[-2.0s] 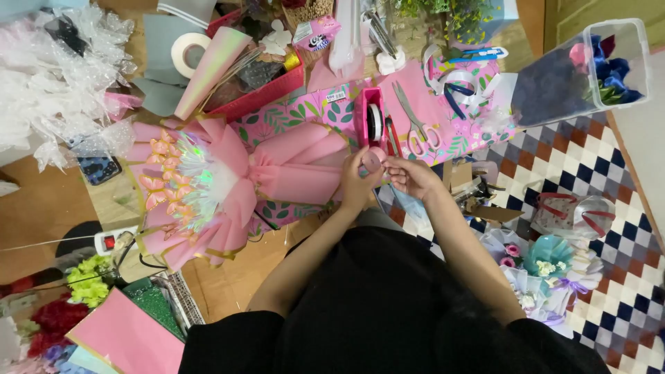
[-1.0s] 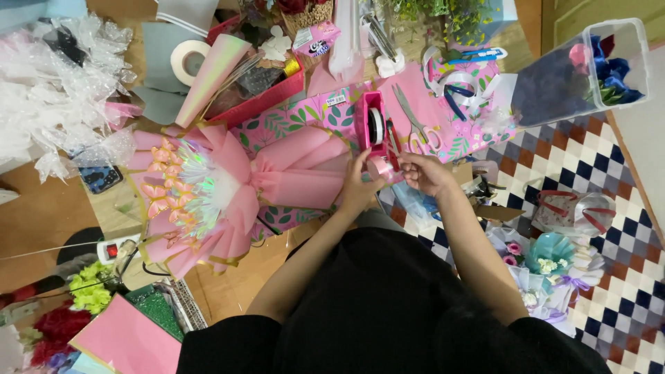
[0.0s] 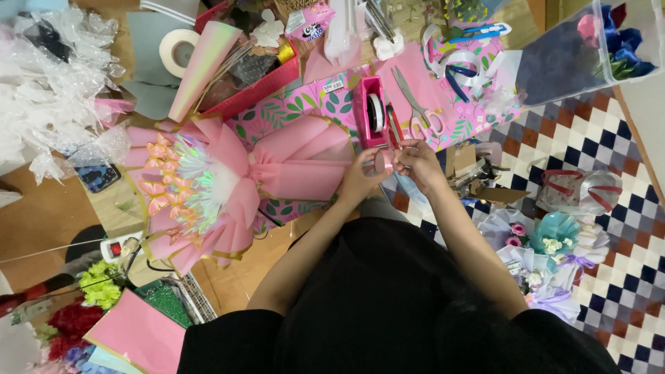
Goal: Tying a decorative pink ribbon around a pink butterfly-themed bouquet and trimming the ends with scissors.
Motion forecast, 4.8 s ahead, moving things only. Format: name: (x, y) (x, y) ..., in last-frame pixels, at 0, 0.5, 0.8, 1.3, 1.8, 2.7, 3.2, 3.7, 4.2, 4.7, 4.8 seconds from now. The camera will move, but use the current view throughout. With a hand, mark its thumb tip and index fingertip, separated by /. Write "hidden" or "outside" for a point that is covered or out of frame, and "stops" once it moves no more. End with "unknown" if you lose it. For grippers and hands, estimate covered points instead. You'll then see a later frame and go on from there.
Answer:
right hand: (396, 154)/(400, 143) (389, 162)/(396, 152) (391, 158)/(396, 150) (393, 157)/(397, 147) (397, 149)/(401, 145) (392, 156)/(402, 150) (404, 144)/(411, 137) (390, 157)/(400, 150) (394, 150)/(400, 142) (404, 136)/(410, 128) (408, 133)/(413, 126)

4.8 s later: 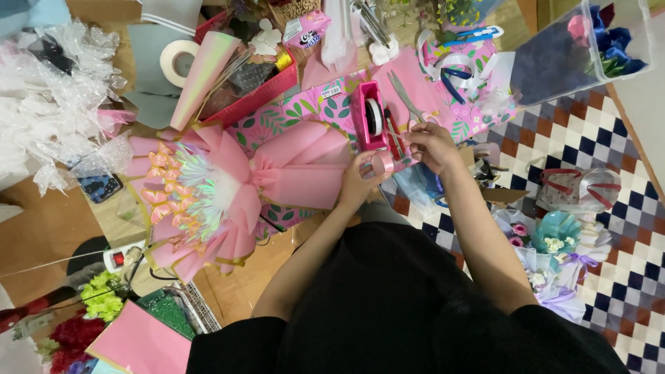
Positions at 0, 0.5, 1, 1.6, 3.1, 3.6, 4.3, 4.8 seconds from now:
left hand: (390, 174)/(373, 149) (401, 185)/(384, 154) (391, 164)/(372, 140) (393, 167)/(375, 142) (392, 168)/(375, 142) (392, 170)/(376, 142) (392, 171)/(376, 144) (398, 178)/(382, 149)
right hand: (407, 136)/(412, 129) (405, 145)/(410, 139) (393, 151)/(398, 146) (396, 155)/(401, 150) (397, 148)/(400, 142) (396, 142)/(400, 137) (395, 140)/(400, 134) (406, 132)/(410, 128)

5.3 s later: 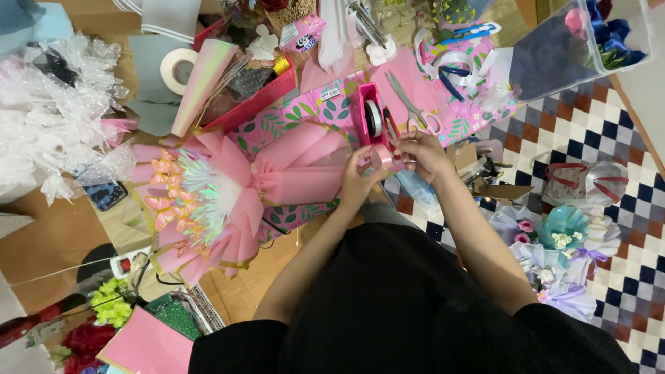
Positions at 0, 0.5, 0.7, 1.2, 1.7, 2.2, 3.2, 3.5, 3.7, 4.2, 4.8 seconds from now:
pink satin ribbon roll: (379, 157) (380, 160) (381, 160) (382, 160) (382, 160) (382, 161) (382, 172) (380, 176) (380, 177) (370, 175) (374, 186)
left hand: (390, 169)/(371, 144) (391, 171)/(378, 142) (390, 172)/(378, 144) (393, 171)/(380, 142) (389, 172)/(375, 143) (390, 172)/(378, 144) (386, 186)/(379, 158) (381, 185)/(378, 160) (388, 190)/(380, 161) (368, 174)/(369, 175) (377, 191)/(376, 177)
right hand: (395, 145)/(399, 139) (391, 160)/(396, 154) (389, 162)/(393, 160) (392, 166)/(395, 156) (391, 162)/(391, 157) (392, 154)/(390, 153) (398, 141)/(397, 139) (392, 141)/(390, 141) (390, 140)/(389, 140) (384, 144)/(382, 144) (382, 149)/(380, 153)

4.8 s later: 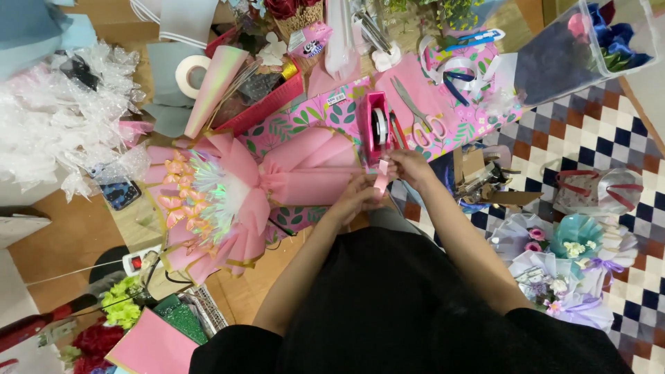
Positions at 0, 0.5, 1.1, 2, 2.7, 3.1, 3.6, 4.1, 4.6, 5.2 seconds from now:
pink satin ribbon roll: (379, 186) (383, 205) (384, 207) (384, 194) (382, 191) (382, 192) (382, 187) (412, 195) (425, 160) (488, 98)
left hand: (382, 190)/(381, 177) (389, 214)/(383, 194) (389, 215)/(384, 196) (396, 209)/(389, 161) (392, 209)/(386, 160) (393, 208)/(387, 161) (389, 201)/(388, 157) (420, 212)/(414, 172) (432, 164)/(423, 146) (491, 108)/(482, 91)
right hand: (387, 151)/(385, 155) (389, 159)/(390, 153) (390, 166)/(390, 169) (389, 162)/(388, 167) (386, 160)/(387, 166) (388, 159)/(388, 165) (381, 175)/(382, 180) (441, 163)/(443, 158) (519, 115)/(519, 114) (503, 107)/(508, 107)

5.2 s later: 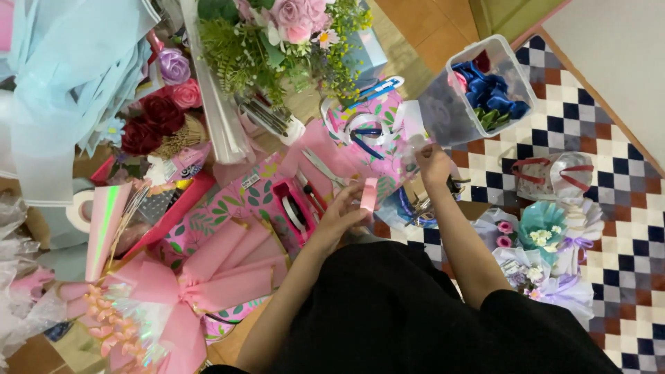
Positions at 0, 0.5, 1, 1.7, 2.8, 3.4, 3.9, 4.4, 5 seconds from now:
pink satin ribbon roll: (368, 195) (371, 193) (384, 193) (385, 229) (378, 244) (378, 244) (378, 246) (383, 243) (383, 242)
left hand: (368, 211)/(365, 183) (382, 207)/(367, 168) (394, 207)/(387, 175) (400, 245)/(395, 218) (392, 257)/(383, 244) (391, 260)/(383, 251) (388, 264)/(383, 255) (388, 265)/(381, 260) (392, 269)/(383, 261)
right hand: (418, 153)/(423, 151) (420, 153)/(435, 159) (425, 155)/(427, 152) (403, 222)/(400, 220) (401, 236)/(399, 243) (405, 225)/(402, 232) (407, 222)/(403, 230) (414, 213)/(413, 225) (421, 212)/(425, 221)

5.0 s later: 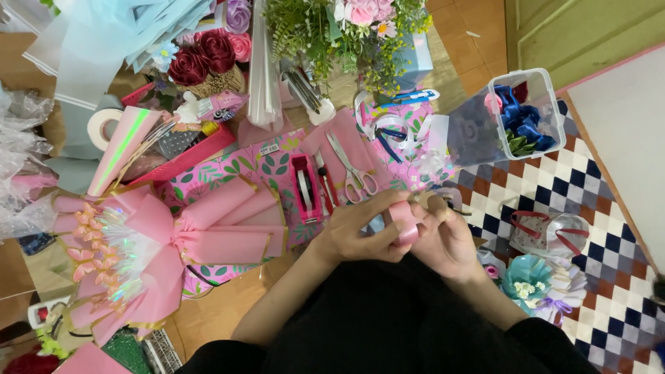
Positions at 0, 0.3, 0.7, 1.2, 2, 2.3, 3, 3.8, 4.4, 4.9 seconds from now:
pink satin ribbon roll: (401, 222) (387, 208) (376, 200) (382, 194) (342, 186) (307, 198) (211, 267) (191, 193) (154, 186) (139, 172)
left hand: (413, 239)/(407, 227) (396, 224)/(391, 213) (386, 212)/(388, 194) (389, 207)/(388, 199) (356, 193)/(332, 167) (317, 206)/(289, 181) (192, 279)/(187, 275) outside outside outside
right hand: (439, 209)/(441, 218) (472, 185)/(460, 187) (468, 171)/(468, 169) (431, 168)/(432, 165) (420, 157)/(418, 165) (312, 213)/(310, 185) (234, 264)/(221, 247) (214, 176)/(215, 170) (197, 153)/(191, 141) (184, 133)/(173, 119)

